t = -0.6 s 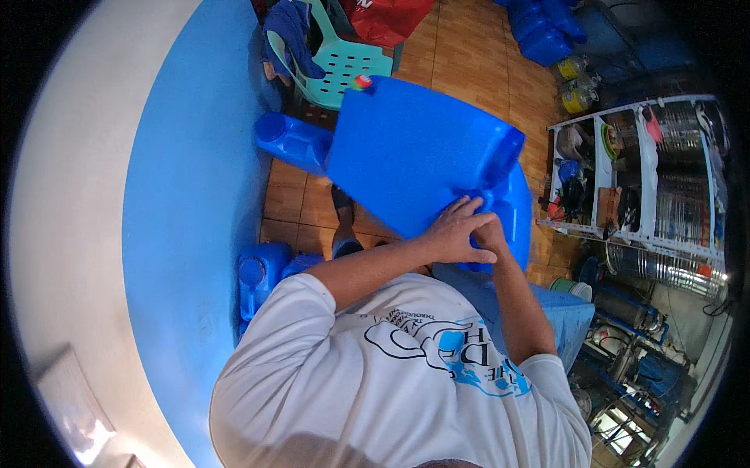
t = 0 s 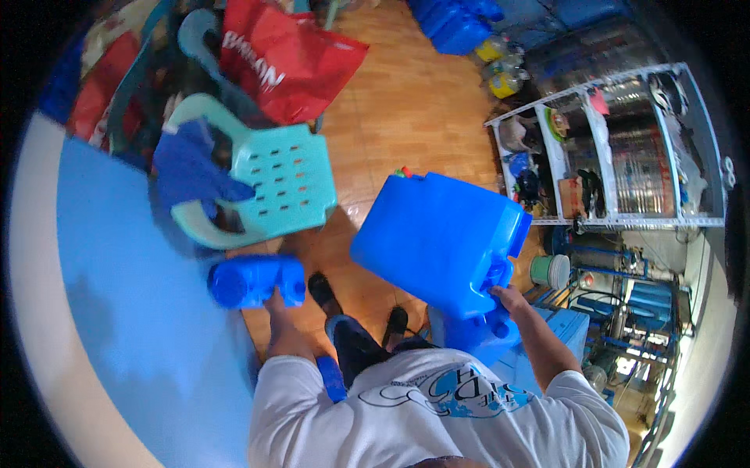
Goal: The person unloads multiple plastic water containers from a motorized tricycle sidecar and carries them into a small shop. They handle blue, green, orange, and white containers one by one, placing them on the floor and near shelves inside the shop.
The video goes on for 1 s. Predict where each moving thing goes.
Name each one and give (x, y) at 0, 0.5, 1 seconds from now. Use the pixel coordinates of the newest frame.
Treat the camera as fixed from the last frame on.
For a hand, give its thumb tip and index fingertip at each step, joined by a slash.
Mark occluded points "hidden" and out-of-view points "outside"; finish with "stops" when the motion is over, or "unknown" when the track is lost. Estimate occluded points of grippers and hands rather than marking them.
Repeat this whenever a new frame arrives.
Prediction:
blue plastic water container with spigot: (441, 242) (463, 221) (492, 183)
blue plastic water container: (258, 282) (265, 298) (316, 302)
left hand: (274, 282)/(271, 288) (270, 314)/(262, 317) (307, 320)/(281, 312)
right hand: (489, 290)/(489, 289) (514, 263)/(513, 264) (523, 221)/(520, 227)

